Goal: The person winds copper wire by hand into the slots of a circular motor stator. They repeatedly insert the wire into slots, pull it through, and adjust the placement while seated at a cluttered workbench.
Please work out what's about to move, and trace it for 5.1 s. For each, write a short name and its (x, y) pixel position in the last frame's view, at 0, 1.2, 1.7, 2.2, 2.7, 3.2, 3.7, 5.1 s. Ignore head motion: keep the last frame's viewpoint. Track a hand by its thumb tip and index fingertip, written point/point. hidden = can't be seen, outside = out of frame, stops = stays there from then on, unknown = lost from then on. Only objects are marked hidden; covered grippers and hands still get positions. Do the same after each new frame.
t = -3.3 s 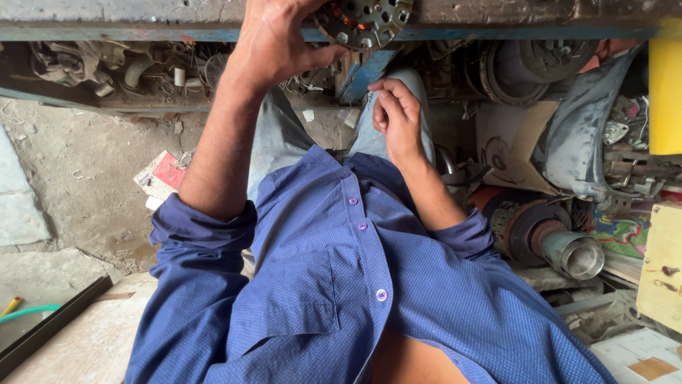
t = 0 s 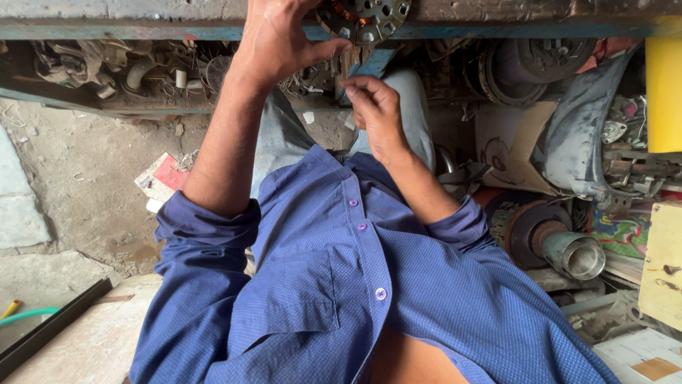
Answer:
round slotted motor stator: (361, 11) (363, 11) (362, 13) (362, 14) (361, 14) (362, 13) (362, 12) outside
thin copper wire strand: (346, 66) (379, 40) (379, 36) (348, 57) (356, 61) (391, 62) (341, 80) (367, 39)
right hand: (350, 91)/(344, 87) (388, 57)/(379, 56) (380, 60)/(369, 57) (346, 74)/(338, 71) (358, 83)/(353, 77) (404, 88)/(398, 84) (340, 115)/(332, 107) (378, 68)/(356, 59)

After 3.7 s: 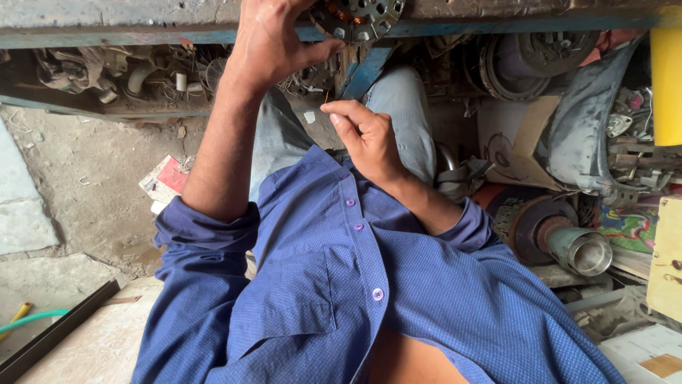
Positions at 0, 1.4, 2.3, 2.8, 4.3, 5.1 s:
round slotted motor stator: (355, 11) outside outside stops
thin copper wire strand: (336, 80) (360, 38) (378, 62) (345, 63) (371, 40) (384, 67)
left hand: (333, 48)/(321, 4) (328, 51)/outside (332, 48)/outside stops
right hand: (335, 115)/(327, 107) (372, 67)/(350, 58) (400, 85)/(383, 82) (354, 102)/(343, 87) (381, 58)/(369, 67) (397, 86)/(392, 91)

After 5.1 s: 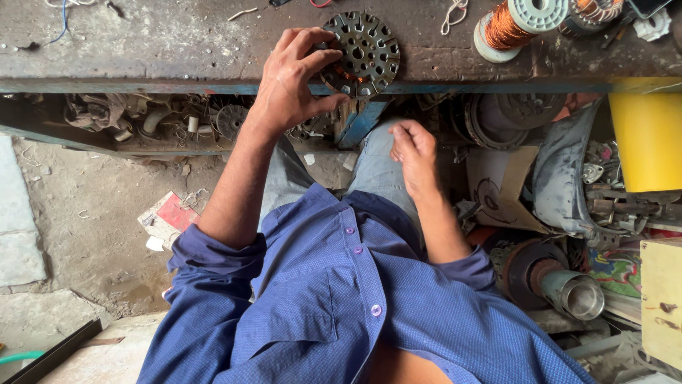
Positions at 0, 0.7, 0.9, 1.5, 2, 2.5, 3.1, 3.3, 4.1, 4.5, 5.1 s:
thin copper wire strand: (384, 113) (352, 117) (355, 114) (355, 96) (380, 95) (392, 95) (359, 111) (345, 117) (357, 94) (374, 90) (377, 91)
right hand: (395, 129)/(391, 134) (345, 142)/(342, 136) (354, 143)/(353, 134) (356, 109)/(349, 117) (388, 112)/(386, 120) (407, 106)/(401, 122) (378, 123)/(369, 129) (338, 143)/(332, 151) (360, 104)/(351, 102) (383, 102)/(372, 102) (384, 103)/(370, 104)

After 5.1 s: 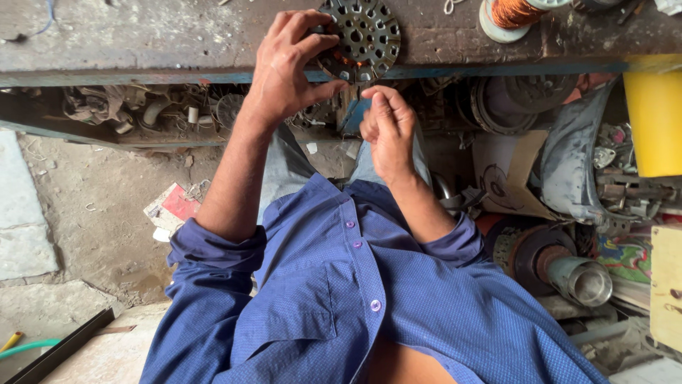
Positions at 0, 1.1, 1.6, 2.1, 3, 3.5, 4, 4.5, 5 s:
thin copper wire strand: (374, 81) (377, 99) (383, 88) (345, 116) (372, 79) (374, 82) (358, 104) (395, 94) (347, 120)
right hand: (381, 94)/(367, 95) (381, 113)/(372, 115) (390, 111)/(375, 111) (331, 144)/(327, 146) (373, 93)/(369, 93) (373, 104)/(367, 106) (362, 129)/(360, 129) (422, 125)/(415, 127) (342, 156)/(339, 151)

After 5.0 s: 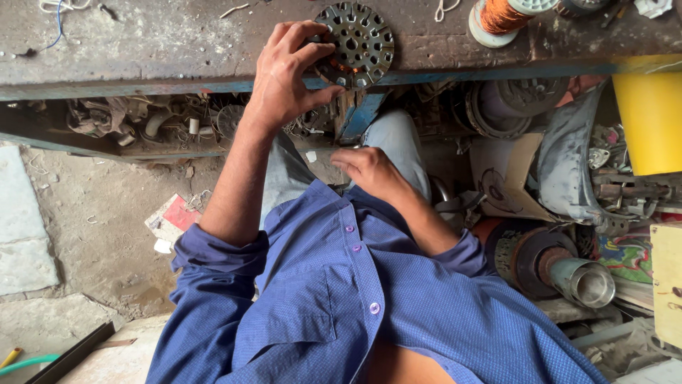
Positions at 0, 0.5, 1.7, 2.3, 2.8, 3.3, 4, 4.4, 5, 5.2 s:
round slotted motor stator: (353, 45) (351, 46) (348, 44) (345, 57) (345, 57) (345, 57) (348, 60) (343, 54) stops
thin copper wire strand: (343, 124) (357, 92) (350, 92) (357, 104) (342, 113) (335, 111) (361, 100) (359, 90) (333, 107) (338, 109)
left hand: (337, 93)/(330, 46) (335, 93)/(330, 48) (333, 94)/(324, 42) (328, 94)/(335, 106) (325, 88)/(333, 100) (315, 94)/(324, 104) (336, 105)/(325, 54) (339, 102)/(321, 51) (327, 100)/(323, 52) (326, 98)/(323, 52)
right hand: (339, 159)/(336, 155) (361, 108)/(362, 85) (345, 108)/(341, 109) (394, 123)/(388, 123) (346, 145)/(339, 146) (342, 143)/(345, 124) (361, 111)/(348, 111) (368, 106)/(354, 107) (334, 122)/(323, 125) (339, 125)/(327, 125)

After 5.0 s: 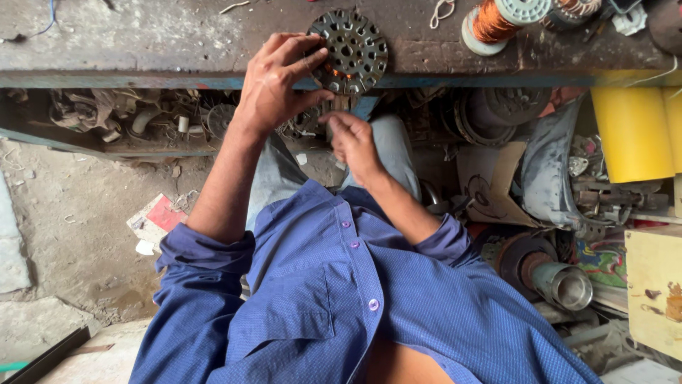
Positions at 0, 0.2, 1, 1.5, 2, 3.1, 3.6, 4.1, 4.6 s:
thin copper wire strand: (332, 107) (336, 109) (378, 97) (377, 92) (364, 92) (352, 101) stops
left hand: (327, 99)/(325, 51) (327, 97)/(326, 51) (332, 97)/(330, 52) (334, 97)/(328, 43) (335, 100)/(321, 32) (340, 108)/(325, 36) stops
right hand: (333, 122)/(321, 124) (337, 124)/(325, 125) (397, 113)/(382, 107) (384, 113)/(370, 113) (378, 97)/(372, 92) (367, 107)/(358, 106) (365, 112)/(355, 107) (362, 119)/(356, 113) (365, 121)/(357, 111)

